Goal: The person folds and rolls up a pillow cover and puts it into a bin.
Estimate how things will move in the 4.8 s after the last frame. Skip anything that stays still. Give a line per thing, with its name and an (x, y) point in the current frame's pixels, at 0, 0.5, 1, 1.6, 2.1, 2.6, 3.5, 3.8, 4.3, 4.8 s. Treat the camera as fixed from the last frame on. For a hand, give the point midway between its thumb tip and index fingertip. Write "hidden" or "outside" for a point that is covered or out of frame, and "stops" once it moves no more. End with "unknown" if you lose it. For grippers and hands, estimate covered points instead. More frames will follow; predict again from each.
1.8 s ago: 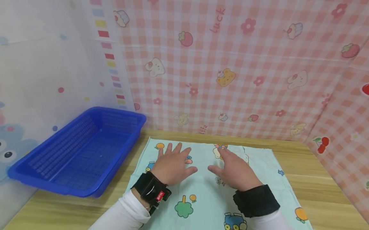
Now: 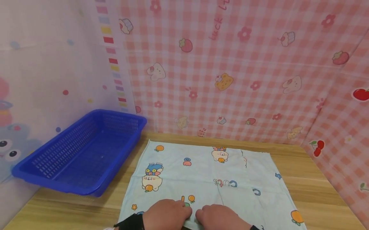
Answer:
mint cartoon-print pillow cover: (209, 184) (210, 184) (211, 184) (212, 184) (215, 181) (219, 184) (228, 181) (227, 178) (224, 177) (223, 177)
left hand: (188, 223) (167, 219) (140, 208) (131, 195) (134, 181) (136, 173) (138, 158) (140, 152) (143, 147) (146, 147)
right hand: (197, 227) outside (245, 229) (285, 225) (296, 210) (309, 197) (315, 174) (309, 165) (302, 160) (292, 157)

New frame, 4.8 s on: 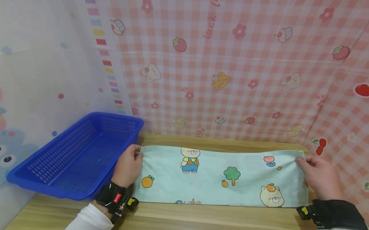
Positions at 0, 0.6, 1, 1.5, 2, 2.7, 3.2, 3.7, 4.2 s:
left hand: (143, 149) (145, 150) (145, 151) (145, 151) (145, 152) (155, 157) (158, 175) (156, 177) (156, 178)
right hand: (293, 157) (289, 158) (288, 159) (288, 160) (284, 161) (286, 161) (257, 183) (251, 193) (251, 189)

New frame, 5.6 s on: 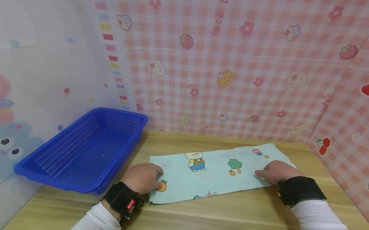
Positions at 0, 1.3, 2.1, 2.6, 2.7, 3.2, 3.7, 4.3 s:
left hand: (163, 178) (157, 157) (154, 160) (157, 160) stops
right hand: (255, 172) (150, 206) (154, 207) (152, 202) (153, 199) (160, 194) (164, 199) (164, 200)

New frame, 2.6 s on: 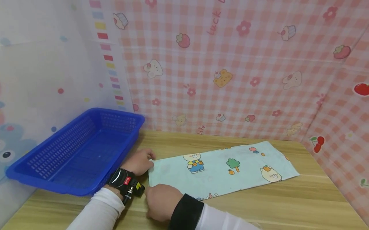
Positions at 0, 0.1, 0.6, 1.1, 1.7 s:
right hand: (150, 203) (151, 200) (158, 195) (162, 200) (162, 200)

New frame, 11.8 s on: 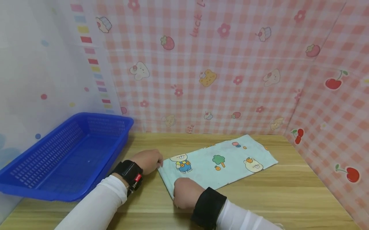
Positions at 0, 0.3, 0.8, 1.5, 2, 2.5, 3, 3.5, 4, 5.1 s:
left hand: (160, 164) (161, 164) (158, 165) (162, 164) (164, 164) (164, 165) (166, 164) stops
right hand: (176, 195) (177, 195) (177, 194) (179, 193) (180, 194) (178, 193) (183, 193) (183, 193) (182, 194) (184, 192)

